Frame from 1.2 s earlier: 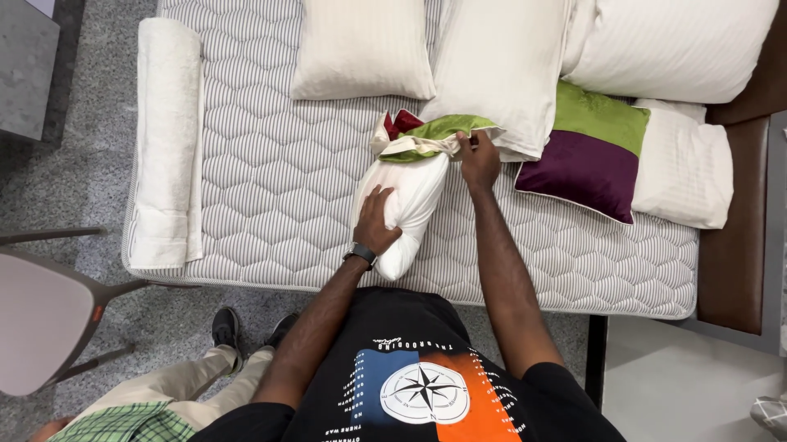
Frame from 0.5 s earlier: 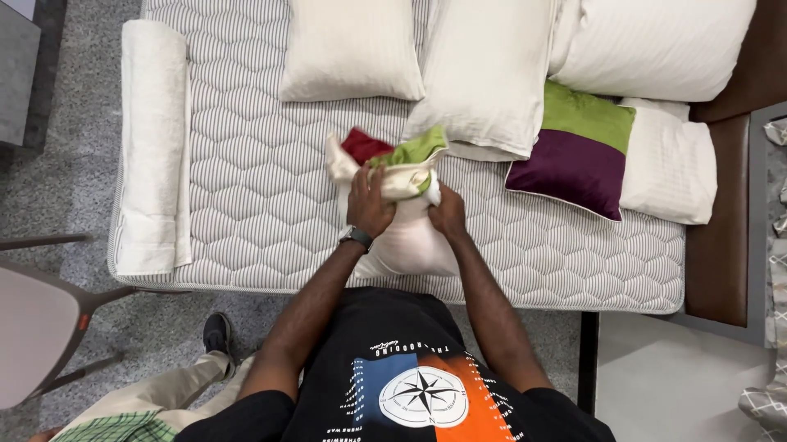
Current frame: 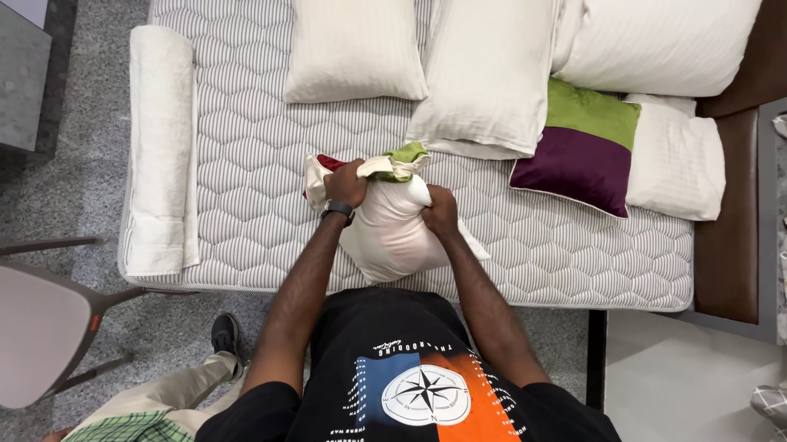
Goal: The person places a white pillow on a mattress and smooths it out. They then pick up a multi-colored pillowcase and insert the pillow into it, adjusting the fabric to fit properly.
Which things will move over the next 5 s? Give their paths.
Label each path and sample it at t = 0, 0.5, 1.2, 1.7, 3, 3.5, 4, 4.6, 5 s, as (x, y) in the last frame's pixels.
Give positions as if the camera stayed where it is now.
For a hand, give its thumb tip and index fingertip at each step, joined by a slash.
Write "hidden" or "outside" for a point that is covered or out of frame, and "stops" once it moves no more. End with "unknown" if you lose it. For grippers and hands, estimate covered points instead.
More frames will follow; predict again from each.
small white square pillow: (396, 231) (449, 202) (445, 196) (451, 192) (459, 203) stops
green, red and cream pillowcase: (369, 171) (386, 169) (377, 151) (367, 151) (362, 176) (374, 178) (376, 180) (393, 200) (323, 182)
left hand: (364, 177)/(367, 167) (405, 175)/(395, 139) (369, 164)/(368, 151) (373, 172)/(358, 147) (352, 204)/(347, 207) (371, 189)/(381, 190) (390, 192)/(391, 188) (371, 163)/(364, 174) (271, 168)/(257, 162)
right hand: (427, 205)/(421, 193) (433, 181)/(426, 171) (389, 204)/(396, 175) (407, 190)/(417, 163) (418, 243)/(431, 220) (391, 225)/(404, 202) (396, 200)/(396, 198) (422, 181)/(423, 171) (465, 206)/(474, 198)

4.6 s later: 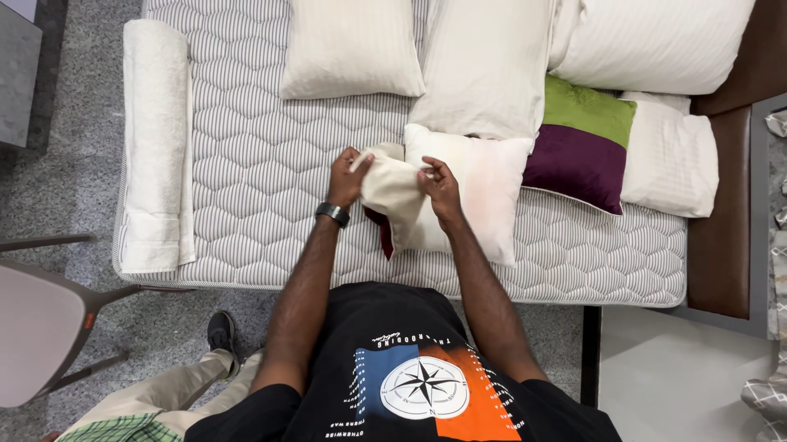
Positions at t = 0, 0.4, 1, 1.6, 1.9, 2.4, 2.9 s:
green, red and cream pillowcase: (391, 192) (320, 173) (383, 191) (380, 179) (383, 179) (386, 165) (382, 159)
left hand: (369, 154)/(362, 164) (267, 159)/(253, 152) (375, 198)/(387, 196) (378, 170)/(381, 163) (387, 161)/(386, 151) (397, 168)/(389, 144) (397, 166)/(391, 145)
right hand: (420, 172)/(421, 163) (462, 198)/(471, 190) (398, 191)/(391, 193) (396, 187)/(397, 184) (400, 182)/(395, 182) (401, 174)/(400, 172) (407, 169)/(403, 173)

